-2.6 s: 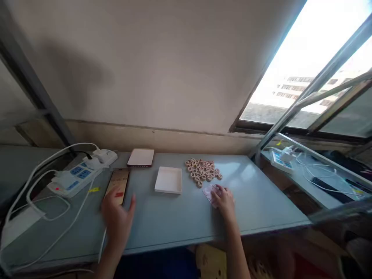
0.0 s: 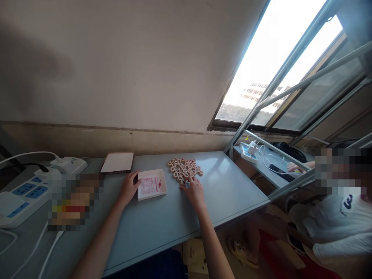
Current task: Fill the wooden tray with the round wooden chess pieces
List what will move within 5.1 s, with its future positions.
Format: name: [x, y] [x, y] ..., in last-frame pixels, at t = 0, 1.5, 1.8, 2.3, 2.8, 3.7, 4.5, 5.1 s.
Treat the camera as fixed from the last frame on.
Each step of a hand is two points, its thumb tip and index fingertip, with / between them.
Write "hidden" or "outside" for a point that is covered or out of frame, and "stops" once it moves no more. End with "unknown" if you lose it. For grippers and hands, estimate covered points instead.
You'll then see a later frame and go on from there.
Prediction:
round wooden chess piece: hidden hidden [168, 179] [152, 182] stops
left hand: [140, 178]/[140, 171] [145, 180]/[146, 178] [144, 180]/[145, 178] [145, 180]/[147, 178] [150, 183]/[147, 180] [149, 182]/[147, 179] [144, 180]/[146, 179] [144, 180]/[145, 179]
right hand: [184, 184]/[186, 181] [181, 181]/[182, 178] [167, 181]/[169, 179] [156, 180]/[156, 179] [178, 181]/[177, 180] [159, 180]/[158, 181] [165, 183]/[167, 179] [165, 180]/[165, 179]

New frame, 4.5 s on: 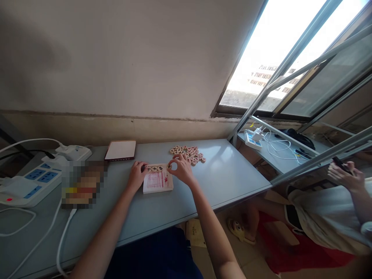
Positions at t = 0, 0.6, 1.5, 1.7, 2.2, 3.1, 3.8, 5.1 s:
round wooden chess piece: hidden hidden [161, 172] [147, 173] stops
right hand: [168, 169]/[169, 166] [167, 166]/[167, 166] [161, 173]/[161, 171] [148, 177]/[149, 177] [179, 161]/[178, 156] [154, 177]/[155, 177] [181, 166]/[180, 164] [188, 170]/[187, 165]

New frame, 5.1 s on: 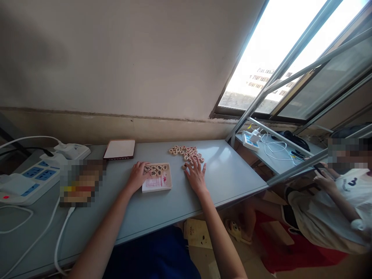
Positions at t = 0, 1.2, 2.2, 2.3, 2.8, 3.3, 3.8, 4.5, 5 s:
right hand: [187, 170]/[186, 165] [175, 167]/[172, 166] [147, 183]/[148, 181] [146, 182]/[147, 180] [163, 165]/[161, 162] [176, 161]/[175, 159] [155, 181]/[156, 179] [155, 180]/[157, 180] [172, 156]/[169, 150]

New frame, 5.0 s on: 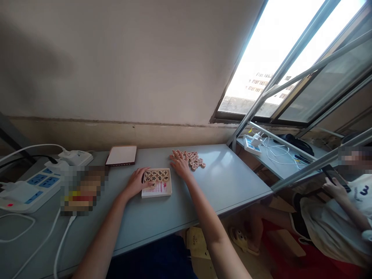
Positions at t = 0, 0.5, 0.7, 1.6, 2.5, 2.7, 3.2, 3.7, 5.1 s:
round wooden chess piece: hidden [174, 175] [162, 184] stops
left hand: [152, 181]/[150, 168] [152, 181]/[150, 168] [152, 181]/[150, 168] [146, 174]/[148, 168] stops
right hand: [172, 161]/[170, 156] [173, 175]/[173, 174] [160, 188]/[162, 186] [182, 164]/[180, 162] [166, 184]/[166, 187] [168, 179]/[167, 178] [165, 179]/[165, 173] [168, 184]/[168, 187] [147, 192]/[145, 193]

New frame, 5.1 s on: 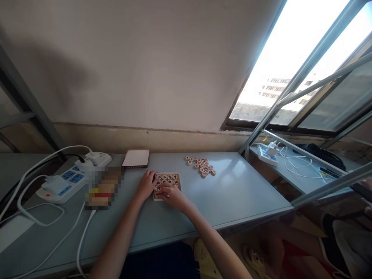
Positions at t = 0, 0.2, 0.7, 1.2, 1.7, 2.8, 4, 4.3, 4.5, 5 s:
round wooden chess piece: hidden hidden hidden hidden hidden hidden hidden hidden [190, 160] [186, 172]
right hand: [158, 195]/[156, 196] [160, 196]/[158, 197] [168, 187]/[164, 182] [188, 174]/[186, 172] [169, 193]/[169, 188] [186, 163]/[188, 156] [173, 195]/[170, 194] [172, 197]/[169, 198] [179, 186]/[175, 185] [188, 168]/[186, 163]

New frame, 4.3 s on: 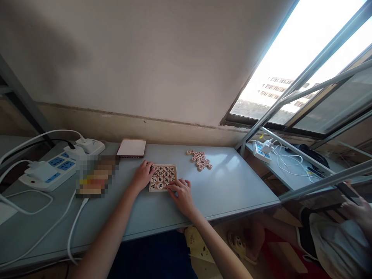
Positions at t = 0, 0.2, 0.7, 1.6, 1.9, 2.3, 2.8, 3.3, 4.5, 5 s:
round wooden chess piece: hidden [189, 153] [184, 165] [175, 186] stops
round wooden chess piece: hidden hidden hidden hidden hidden hidden [186, 175] [155, 166] stops
round wooden chess piece: hidden hidden hidden hidden hidden hidden hidden [201, 172] [201, 172] [190, 170]
right hand: [169, 189]/[166, 189] [176, 178]/[172, 177] [186, 161]/[184, 156] [175, 185]/[175, 186] [178, 188]/[174, 188] [197, 168]/[198, 160] [187, 175]/[185, 173] [156, 168]/[153, 168] [162, 168]/[162, 164] [190, 168]/[191, 162]

